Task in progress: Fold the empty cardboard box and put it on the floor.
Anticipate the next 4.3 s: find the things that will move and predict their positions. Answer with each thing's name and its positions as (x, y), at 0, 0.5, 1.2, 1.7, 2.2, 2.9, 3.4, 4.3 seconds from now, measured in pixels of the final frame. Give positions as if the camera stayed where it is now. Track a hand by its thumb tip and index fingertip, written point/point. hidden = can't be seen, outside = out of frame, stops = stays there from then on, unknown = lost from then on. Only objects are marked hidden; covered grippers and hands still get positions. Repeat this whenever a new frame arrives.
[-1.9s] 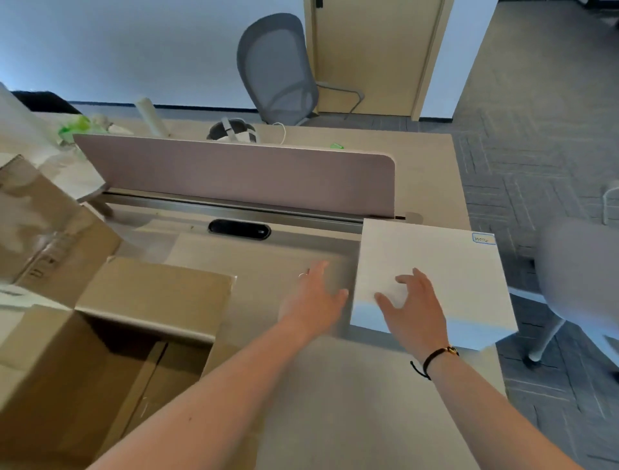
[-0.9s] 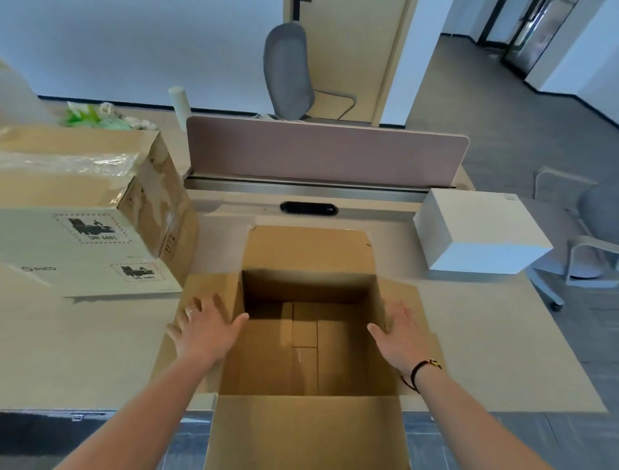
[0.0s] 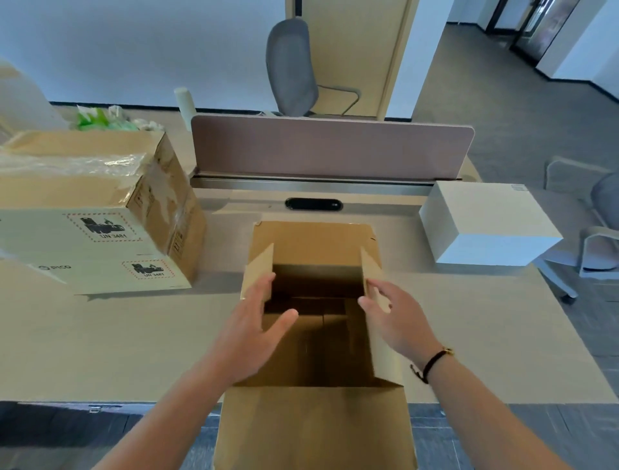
empty cardboard box: (314, 334) (314, 345) (314, 346) (315, 330) (315, 322) (314, 316) (316, 313) (314, 327)
left hand: (296, 310)/(277, 270) (284, 344)/(270, 307) (220, 389)/(223, 345) (228, 376)/(228, 366) (243, 352)/(226, 336) (246, 292)/(239, 291) (252, 233)/(268, 249) (254, 300)/(244, 281)
right hand: (361, 295)/(365, 277) (350, 335)/(352, 305) (408, 381)/(398, 352) (405, 382)/(401, 373) (384, 355)/(403, 344) (381, 319)/(399, 312) (378, 236)/(366, 258) (371, 303)/(378, 289)

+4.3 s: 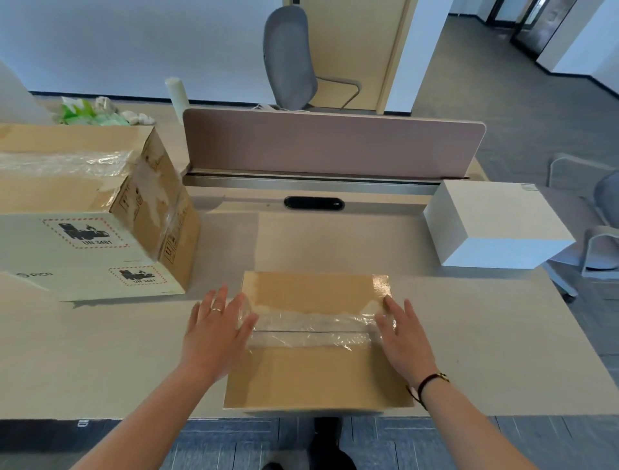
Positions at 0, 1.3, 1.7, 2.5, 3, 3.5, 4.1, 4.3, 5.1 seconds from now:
empty cardboard box: (317, 339) (317, 340) (316, 341) (377, 391) outside hidden hidden hidden hidden
left hand: (252, 313)/(242, 291) (274, 315)/(238, 283) (275, 316)/(265, 323) (321, 338)/(320, 341) outside unknown
right hand: (379, 314)/(385, 298) (366, 321)/(402, 290) (367, 320)/(370, 320) (473, 407)/(464, 392) outside unknown

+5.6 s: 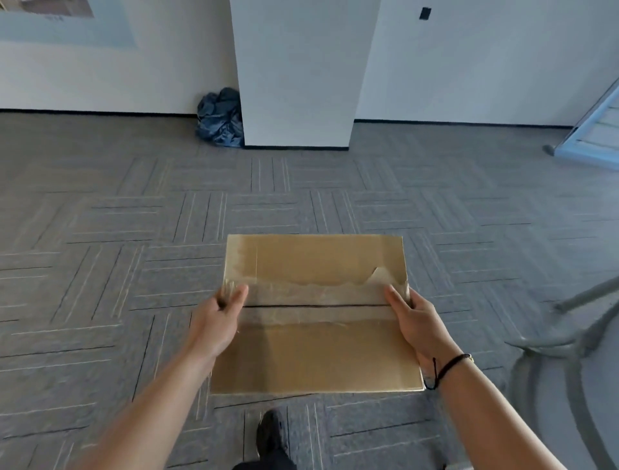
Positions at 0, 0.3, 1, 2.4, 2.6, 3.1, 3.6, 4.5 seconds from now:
empty cardboard box: (316, 313) (321, 212) (339, 112) (310, 50) (311, 54) (310, 76) (304, 129) (300, 147)
left hand: (246, 285)/(239, 305) (267, 190)/(260, 214) (301, 99)/(299, 115) (288, 41)/(285, 50) (290, 44)/(287, 51) (295, 68)/(292, 73) (292, 122)/(290, 125) (288, 142)/(285, 144)
right hand: (387, 285)/(376, 289) (379, 199)/(370, 204) (370, 104)/(365, 112) (328, 44)/(326, 49) (327, 48)/(326, 53) (325, 68)/(324, 70) (317, 124)/(317, 125) (311, 141)/(313, 144)

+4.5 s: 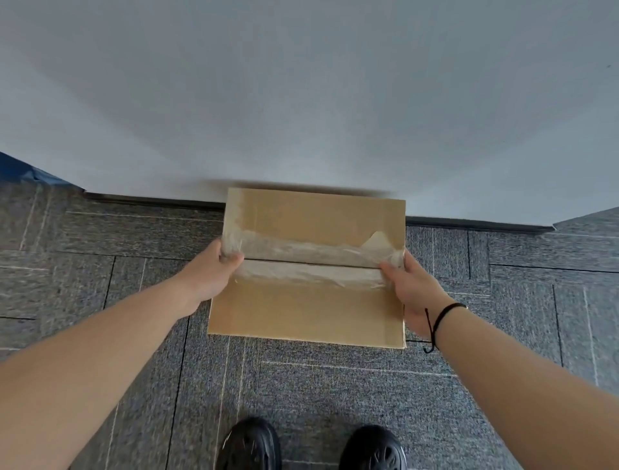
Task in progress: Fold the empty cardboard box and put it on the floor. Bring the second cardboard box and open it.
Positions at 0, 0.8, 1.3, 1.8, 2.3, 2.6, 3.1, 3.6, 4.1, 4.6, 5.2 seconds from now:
empty cardboard box: (310, 267) (278, 326) (278, 326) (278, 326) hidden hidden hidden hidden hidden hidden hidden

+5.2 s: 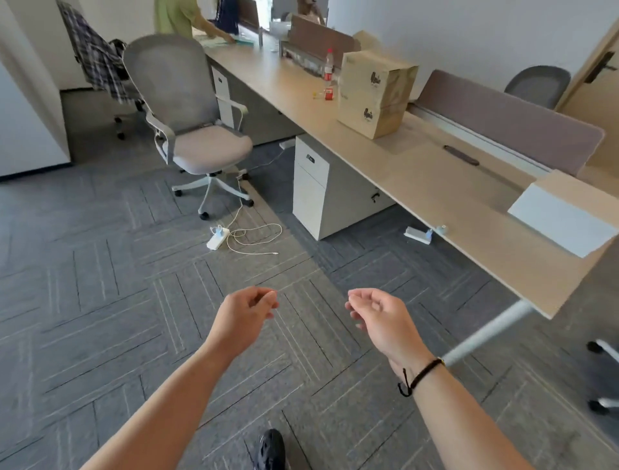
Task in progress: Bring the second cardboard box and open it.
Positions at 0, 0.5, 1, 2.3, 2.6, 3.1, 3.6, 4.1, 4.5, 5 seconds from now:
taped cardboard box: (377, 78) (377, 78) (377, 78) (379, 74) (379, 73) (385, 83) (411, 118) (409, 163) (410, 166) (411, 159)
left hand: (272, 293)/(279, 299) (309, 174)/(314, 176) (333, 107)/(336, 109) (372, 52)/(360, 56) (372, 51)/(360, 57) (377, 59)/(365, 63) (402, 92)/(394, 94) (399, 135)/(391, 136) (401, 138)/(391, 136) (412, 140)/(407, 128)
right hand: (353, 297)/(347, 298) (356, 181)/(352, 181) (360, 115)/(359, 116) (398, 66)/(408, 77) (398, 66)/(406, 79) (405, 73)/(410, 84) (431, 114)/(434, 121) (432, 160)/(438, 169) (434, 161)/(442, 172) (437, 157)/(448, 168)

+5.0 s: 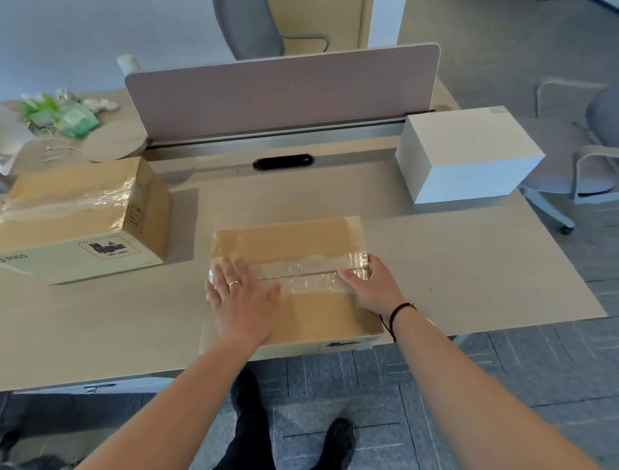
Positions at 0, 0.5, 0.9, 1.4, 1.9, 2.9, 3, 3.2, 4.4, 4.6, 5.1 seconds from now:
taped cardboard box: (292, 286) (311, 286) (322, 287) (307, 287) (261, 278) (200, 264) (200, 264) (201, 265) (195, 266) (192, 264) (190, 258)
small blue box cutter: hidden (430, 320) (428, 322) (414, 280) (285, 263) (214, 282) (212, 282) (213, 281) (217, 282) (218, 283) (225, 281)
left hand: (274, 276)/(233, 254) (372, 276)/(347, 247) (370, 275)/(348, 248) (318, 287)/(306, 257) (235, 288)/(203, 268) (211, 285)/(221, 284) (212, 284)/(222, 285) (213, 285)/(219, 283) (210, 285)/(211, 276) (209, 284)/(215, 276) (205, 282)/(219, 281)
right hand: (341, 266)/(358, 254) (421, 316)/(432, 311) (432, 319)/(433, 328) (415, 272)/(411, 277) (280, 264)/(283, 265) (211, 282)/(221, 286) (210, 281)/(219, 285) (211, 280)/(218, 284) (217, 283)/(218, 285) (218, 285)/(216, 285) (221, 284)/(222, 281)

